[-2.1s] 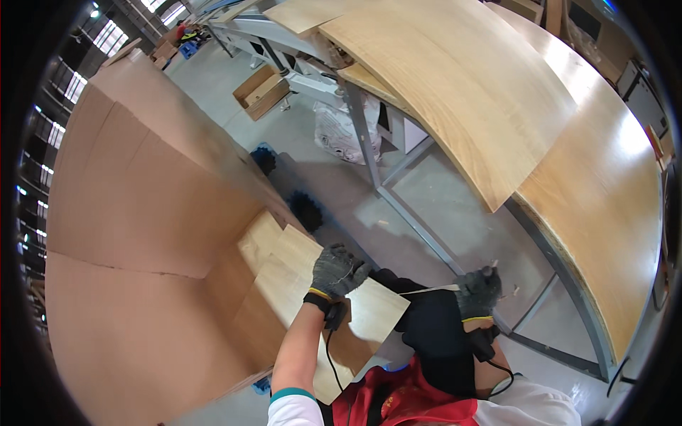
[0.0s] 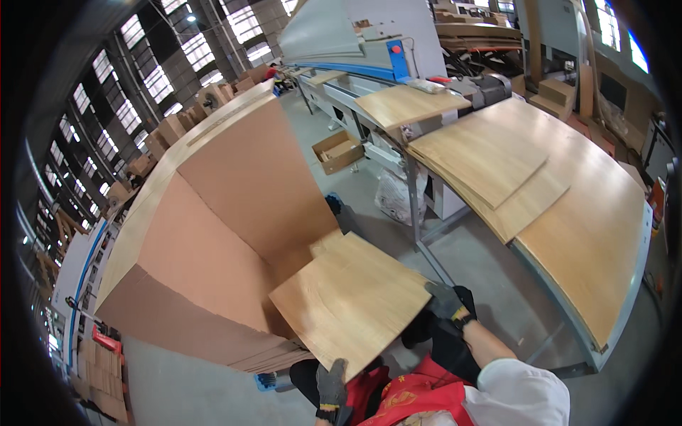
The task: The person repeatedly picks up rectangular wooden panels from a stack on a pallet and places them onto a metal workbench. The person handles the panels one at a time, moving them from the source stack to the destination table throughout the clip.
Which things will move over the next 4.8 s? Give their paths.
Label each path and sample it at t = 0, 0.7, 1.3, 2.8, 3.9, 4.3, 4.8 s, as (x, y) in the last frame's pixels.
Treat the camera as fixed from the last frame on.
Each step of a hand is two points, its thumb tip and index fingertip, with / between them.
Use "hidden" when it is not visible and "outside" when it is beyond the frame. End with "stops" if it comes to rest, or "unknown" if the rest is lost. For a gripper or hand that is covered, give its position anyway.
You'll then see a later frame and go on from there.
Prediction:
light wood panel: (350, 304) (232, 83) (241, 105) stops
pair of light wood panels: (488, 165) (488, 165) (488, 165) (420, 299) (323, 286) (315, 276) (315, 276)
light wood panel: (410, 104) (410, 104) (410, 104) (410, 104) (410, 104) (460, 176) (437, 242)
left hand: (342, 360)/(340, 355) (190, 169)/(202, 155) (362, 275)/(369, 269) (365, 330)/(365, 323) (305, 338)/(319, 329) (323, 321)/(332, 321) (382, 304)/(387, 299)
right hand: (426, 289)/(422, 283) (264, 95)/(282, 82) (491, 232)/(463, 228) (487, 297)/(495, 289) (393, 299)/(379, 302) (479, 224)/(459, 221) (444, 299)/(438, 293)

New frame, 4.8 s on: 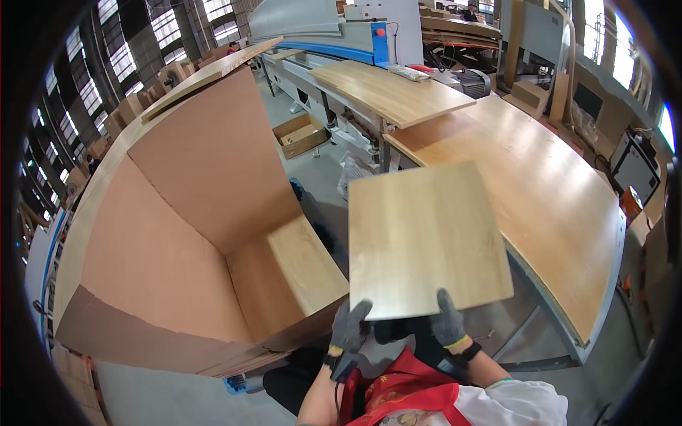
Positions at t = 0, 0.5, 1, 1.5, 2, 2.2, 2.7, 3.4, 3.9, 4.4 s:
light wood panel: (426, 241) (303, 288) (285, 277) (285, 277) (285, 277) hidden hidden hidden hidden hidden
light wood panel: (403, 95) (403, 95) (403, 95) (440, 212) (327, 291) (296, 277) (283, 273) stops
light wood panel: (336, 72) (336, 72) (336, 72) (336, 72) (336, 72) (336, 72) hidden hidden hidden (477, 146)
left hand: (365, 307)/(368, 300) (298, 346)/(297, 341) (294, 322)/(310, 321) (409, 297)/(406, 281) (272, 372)/(284, 352) (282, 342)/(298, 337) (317, 338)/(316, 332) (363, 355)/(362, 355) (361, 357)/(359, 357) (360, 369)/(359, 367)
right hand: (430, 299)/(422, 293) (346, 312)/(340, 310) (402, 264)/(389, 259) (426, 274)/(420, 274) (371, 312)/(366, 308) (331, 296)/(334, 298) (355, 329)/(346, 327) (347, 299)/(339, 292) (378, 244)/(369, 236) (474, 182)/(442, 179)

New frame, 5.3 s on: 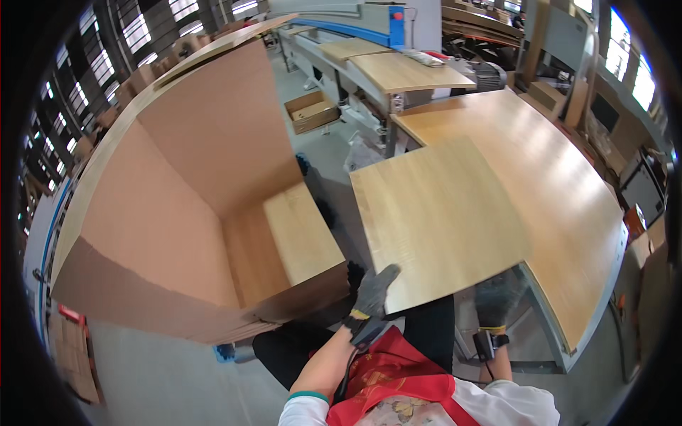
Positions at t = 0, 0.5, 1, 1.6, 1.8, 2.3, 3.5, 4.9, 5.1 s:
light wood panel: (439, 224) (314, 258) (282, 241) (282, 241) (282, 241) (282, 241) hidden hidden hidden
light wood panel: (411, 72) (411, 72) (411, 72) (465, 208) (446, 242) (267, 269) (255, 239) stops
light wood panel: (352, 48) (352, 48) (352, 48) (352, 48) (352, 48) (352, 48) (352, 48) (353, 269) (299, 263)
left hand: (397, 268)/(397, 264) (319, 313)/(299, 287) (308, 281)/(303, 264) (399, 287)/(408, 269) (378, 294)/(382, 287) (306, 314)/(284, 290) (301, 290)/(279, 259) (316, 325)/(305, 316) (309, 319)/(283, 296)
right hand: (517, 275)/(499, 257) (371, 278)/(371, 273) (442, 213)/(422, 208) (426, 266)/(419, 265) (471, 282)/(463, 275) (359, 273)/(353, 276) (467, 217)/(436, 211) (413, 296)/(411, 287) (355, 287)/(350, 285)

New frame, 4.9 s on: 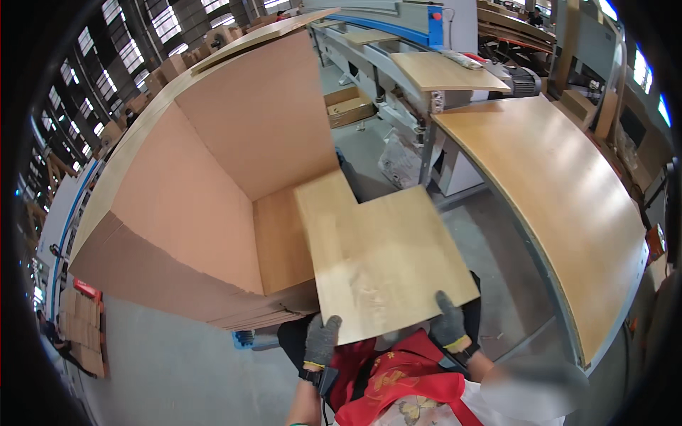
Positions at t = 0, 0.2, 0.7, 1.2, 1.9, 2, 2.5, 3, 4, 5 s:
light wood panel: (392, 264) (339, 255) (317, 227) (315, 227) (315, 227) (315, 227) (315, 227) (315, 227) hidden hidden
light wood panel: (448, 72) (448, 72) (448, 72) (448, 72) (531, 124) (535, 131) (498, 229) (327, 249) (314, 226) (314, 226)
light wood panel: (370, 36) (370, 36) (370, 36) (370, 36) (370, 36) (370, 36) (370, 36) (370, 36) (370, 36) (527, 207)
left hand: (345, 319)/(333, 309) (338, 312)/(314, 287) (337, 272)/(329, 248) (336, 275)/(323, 246) (352, 277)/(338, 248) (377, 275)/(366, 249) (417, 302)/(420, 284) (339, 308)/(317, 280) unknown
right hand: (443, 297)/(441, 287) (386, 283)/(380, 281) (377, 280)/(369, 277) (434, 277)/(427, 270) (506, 185)/(491, 187) (503, 193)/(492, 198) (495, 294)/(489, 286) (371, 283)/(368, 281) (484, 222)/(457, 220) (463, 279)/(449, 283)

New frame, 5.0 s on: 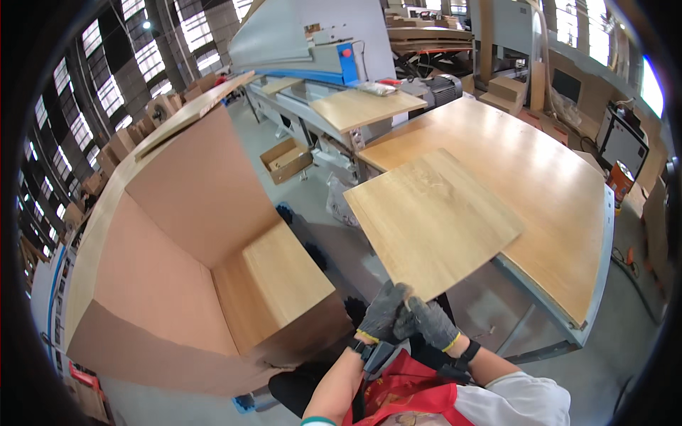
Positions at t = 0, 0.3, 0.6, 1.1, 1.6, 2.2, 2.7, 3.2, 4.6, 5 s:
light wood panel: (432, 222) (395, 276) (312, 301) (269, 282) stops
light wood panel: (368, 106) (368, 106) (368, 106) (368, 106) (368, 106) (368, 106) (430, 208) (397, 277) (192, 106) (202, 103)
thin edge banding strip: hidden hidden hidden hidden hidden hidden (464, 155) (429, 194) (265, 71) (252, 77)
left hand: (402, 304)/(401, 288) (355, 340)/(356, 336) (305, 355)/(281, 339) (303, 316)/(289, 295) (302, 317)/(285, 296) (304, 317)/(280, 298) (383, 304)/(384, 287) (348, 341)/(349, 332) (172, 129)/(171, 131) (209, 123)/(205, 103)
right hand: (420, 296)/(409, 303) (462, 305)/(458, 294) (368, 316)/(361, 316) (346, 309)/(336, 319) (406, 290)/(389, 296) (447, 205)/(419, 205) (424, 269)/(419, 283) (474, 292)/(469, 283) (234, 97)/(229, 105) (251, 86)/(240, 89)

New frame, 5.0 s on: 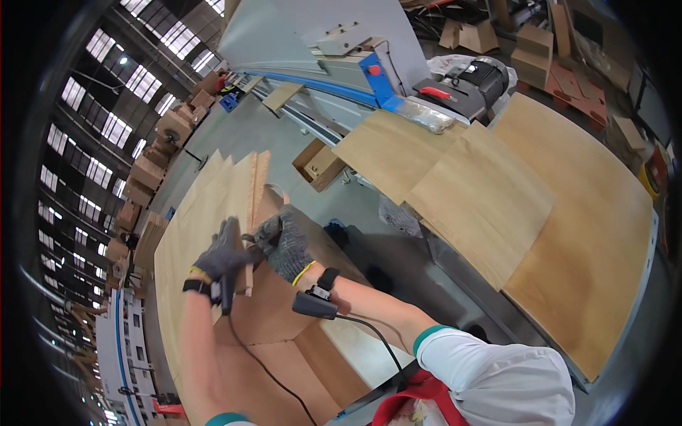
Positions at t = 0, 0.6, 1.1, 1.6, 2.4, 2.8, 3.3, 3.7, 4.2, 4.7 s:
light wood panel: (226, 213) (219, 220) (221, 204) (219, 198) (211, 229) stops
pair of light wood panels: (480, 202) (480, 202) (480, 202) (480, 202) (480, 202) (480, 202) (532, 227) (517, 236) (512, 279) (416, 344)
thin edge banding strip: (279, 194) (297, 164) (280, 154) (299, 159) hidden hidden hidden hidden hidden hidden
left hand: (255, 266)/(232, 226) (270, 260)/(254, 213) (274, 258)/(266, 201) (274, 242)/(269, 202) (404, 357)/(401, 341) (448, 326)/(447, 319) (507, 305)/(507, 299) (513, 308)/(502, 308) (477, 318)/(471, 311) (391, 382)/(381, 378)
right hand: (284, 207)/(274, 224) (295, 178)/(286, 193) (283, 176)/(275, 196) (306, 188)/(302, 221) (418, 126)/(414, 107) (606, 205)/(606, 199) (561, 185)/(564, 179) (551, 207)/(555, 199) (569, 263)/(573, 269) (487, 327)/(491, 328)

